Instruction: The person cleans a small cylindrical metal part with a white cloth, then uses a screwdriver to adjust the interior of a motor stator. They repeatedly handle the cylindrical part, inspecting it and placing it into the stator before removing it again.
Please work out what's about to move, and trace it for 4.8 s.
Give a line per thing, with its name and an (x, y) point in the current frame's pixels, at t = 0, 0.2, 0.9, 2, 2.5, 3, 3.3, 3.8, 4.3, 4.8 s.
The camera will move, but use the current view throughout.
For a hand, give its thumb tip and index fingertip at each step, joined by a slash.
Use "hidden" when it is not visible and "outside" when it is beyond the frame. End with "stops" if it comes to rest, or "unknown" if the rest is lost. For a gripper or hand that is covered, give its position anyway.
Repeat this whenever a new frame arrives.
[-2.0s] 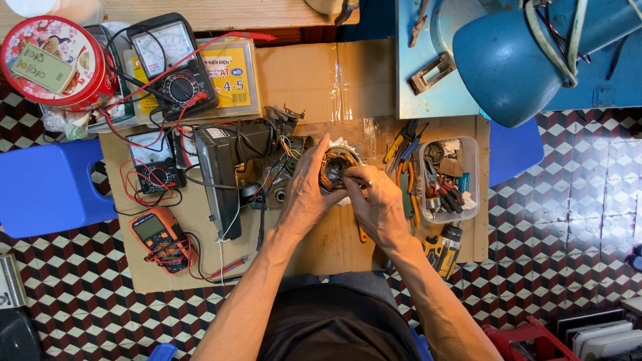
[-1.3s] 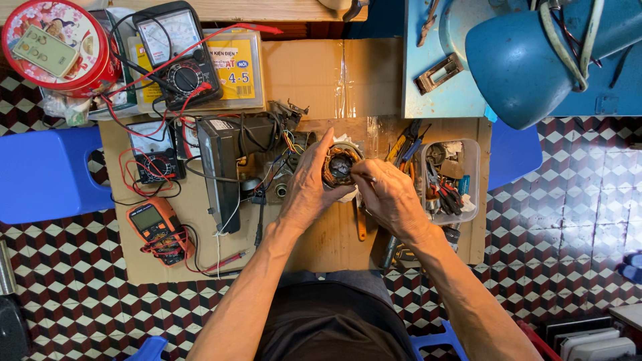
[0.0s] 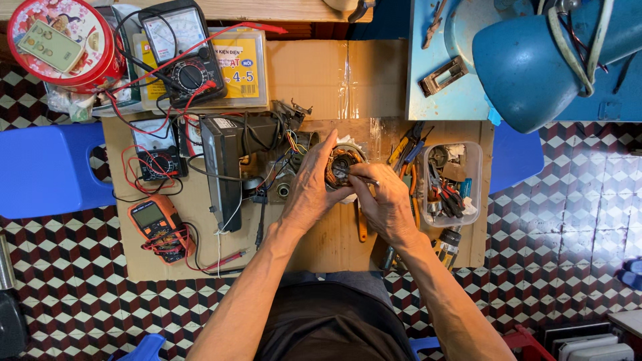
metal tweezers: (364, 178) (367, 178) (368, 177) (358, 178) (358, 175) (374, 174) (367, 170) (501, 205) (465, 183) (458, 189)
small wad of white cloth: (341, 172) (342, 171) (342, 171) (339, 169) (339, 169) (341, 168) (341, 170) (444, 181) stops
left hand: (354, 193)/(333, 131) (354, 191)/(333, 130) (352, 191)/(331, 130) (355, 187)/(331, 128) (356, 188)/(331, 129) (353, 191)/(331, 129) (353, 189)/(331, 128) (335, 203)/(301, 149) (269, 228)/(266, 212) (294, 193)/(276, 170)
right hand: (353, 180)/(354, 169) (356, 178)/(357, 171) (356, 177)/(357, 170) (350, 177)/(353, 171) (350, 175)/(350, 168) (362, 174)/(364, 166) (355, 170)/(359, 163) (499, 195)/(503, 194) (483, 178)/(475, 172) (449, 228)/(444, 222)

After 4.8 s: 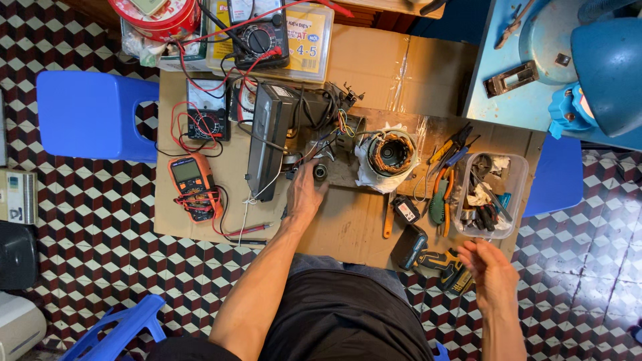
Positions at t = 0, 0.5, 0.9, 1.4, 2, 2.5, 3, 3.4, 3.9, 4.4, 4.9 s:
small cylindrical metal part: (320, 172) (321, 170) (320, 170) (327, 190) (364, 207) (373, 205) (375, 198) (388, 193) (375, 208) (377, 218) (361, 218)
left hand: (330, 181)/(318, 155) (328, 175)/(319, 153) (329, 173)/(321, 157) (336, 197)/(327, 180) (367, 223)/(366, 186) (373, 223)/(372, 186) (377, 211)/(379, 175) (383, 212)/(392, 169) (365, 218)/(368, 200) (361, 224)/(367, 208) (348, 219)/(351, 203)
right hand: (480, 244)/(475, 237) (424, 255)/(421, 250) (432, 250)/(428, 245) (369, 206)/(357, 199) (378, 215)/(371, 199) (382, 214)/(380, 197) (389, 206)/(376, 192) (383, 199)/(383, 185) (380, 215)/(374, 201) (379, 226)/(372, 210) (361, 227)/(361, 211)

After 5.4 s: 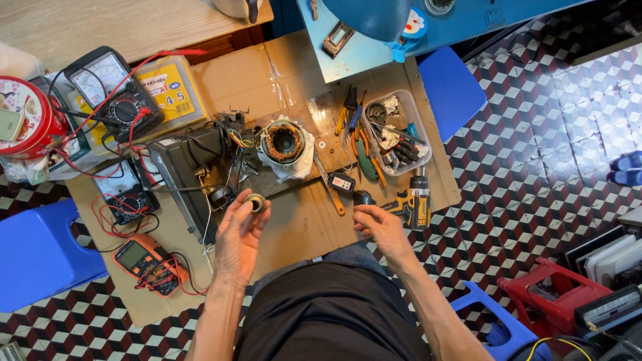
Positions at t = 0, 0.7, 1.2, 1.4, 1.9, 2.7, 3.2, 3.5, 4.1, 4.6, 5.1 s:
small cylindrical metal part: (255, 204) (234, 236) (260, 244) (261, 254) (266, 236) (270, 231) (266, 252) (254, 253) (218, 253) (243, 221) (187, 241)
small black box with white label: (341, 183) (336, 176) (328, 174) stops
left hand: (249, 207)/(250, 194) (225, 240)/(228, 226) (250, 249)/(250, 235) (254, 261)/(253, 246) (260, 244)/(259, 231) (262, 238)/(262, 224) (259, 260)/(258, 246) (245, 260)/(245, 248) (208, 257)/(216, 244) (232, 224)/(240, 211) (179, 247)/(181, 237)
right hand: (359, 214)/(354, 209) (348, 181)/(347, 176) (322, 157)/(314, 144) (309, 160)/(307, 148) (319, 168)/(317, 157) (389, 148)/(387, 136) (315, 196)/(310, 188) (279, 204)/(273, 184) (252, 176)/(257, 148) (345, 212)/(351, 198) (354, 181)/(351, 172)

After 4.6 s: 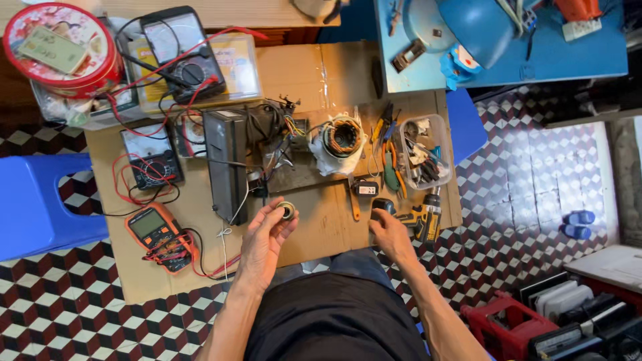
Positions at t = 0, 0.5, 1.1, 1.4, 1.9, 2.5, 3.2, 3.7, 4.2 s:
small cylindrical metal part: (286, 211) (229, 221) (164, 276) (194, 260) (198, 250) (283, 201) (313, 204) (332, 199) (339, 200)
clear plastic tub of tools and parts: (425, 151) (425, 151) (425, 151) (425, 151) (425, 151) (425, 151) (414, 158) (419, 139) (427, 132)
left hand: (277, 211)/(281, 201) (223, 225)/(223, 216) (153, 282)/(157, 269) (183, 265)/(186, 252) (190, 254)/(193, 243) (273, 203)/(277, 193) (309, 205)/(305, 197) (331, 199)/(325, 192) (336, 199)/(331, 192)
right hand: (369, 220)/(373, 208) (382, 193)/(379, 184) (283, 224)/(278, 218) (233, 227)/(236, 219) (217, 211)/(216, 207) (432, 183)/(430, 178) (432, 144)/(430, 146) (438, 123)/(436, 127) (384, 161)/(372, 147)

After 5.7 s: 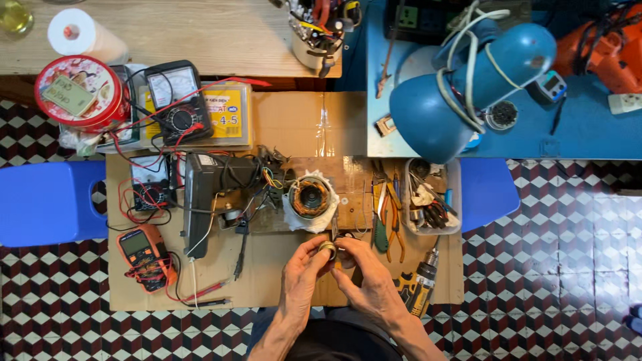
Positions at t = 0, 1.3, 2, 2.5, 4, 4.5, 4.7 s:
small cylindrical metal part: (326, 251) (279, 242) (259, 236) (264, 226) (298, 263) (310, 268) (316, 261)
left hand: (324, 251)/(326, 240) (271, 242)/(276, 231) (251, 234)/(257, 227) (256, 225)/(263, 219) (290, 265)/(298, 252) (308, 271)/(316, 256) (311, 265)/(319, 249)
right hand: (336, 272)/(340, 240) (346, 235)/(355, 222) (303, 225)/(331, 183) (303, 225)/(330, 184) (312, 269)/(310, 258) (327, 271)/(320, 260) (331, 264)/(323, 253)

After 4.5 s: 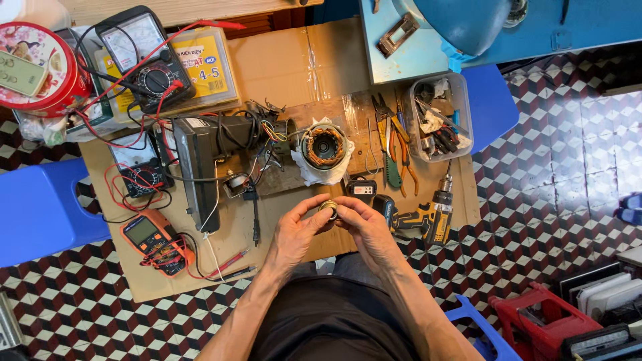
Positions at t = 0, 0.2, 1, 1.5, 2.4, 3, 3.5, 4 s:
small cylindrical metal part: (328, 210) (333, 201) (334, 180) (332, 175) (325, 165) (313, 170) (307, 173) (317, 178)
left hand: (327, 212)/(330, 197) (330, 205)/(332, 190) (341, 196)/(331, 159) (342, 190)/(332, 155) (333, 177)/(325, 145) (323, 180)/(313, 153) (319, 184)/(308, 158) (324, 188)/(317, 160)
right hand: (346, 208)/(336, 200) (349, 200)/(338, 192) (349, 176)/(339, 167) (354, 167)/(340, 162) (343, 160)/(335, 152) (343, 170)/(332, 154) (338, 176)/(335, 149) (336, 176)/(325, 168)

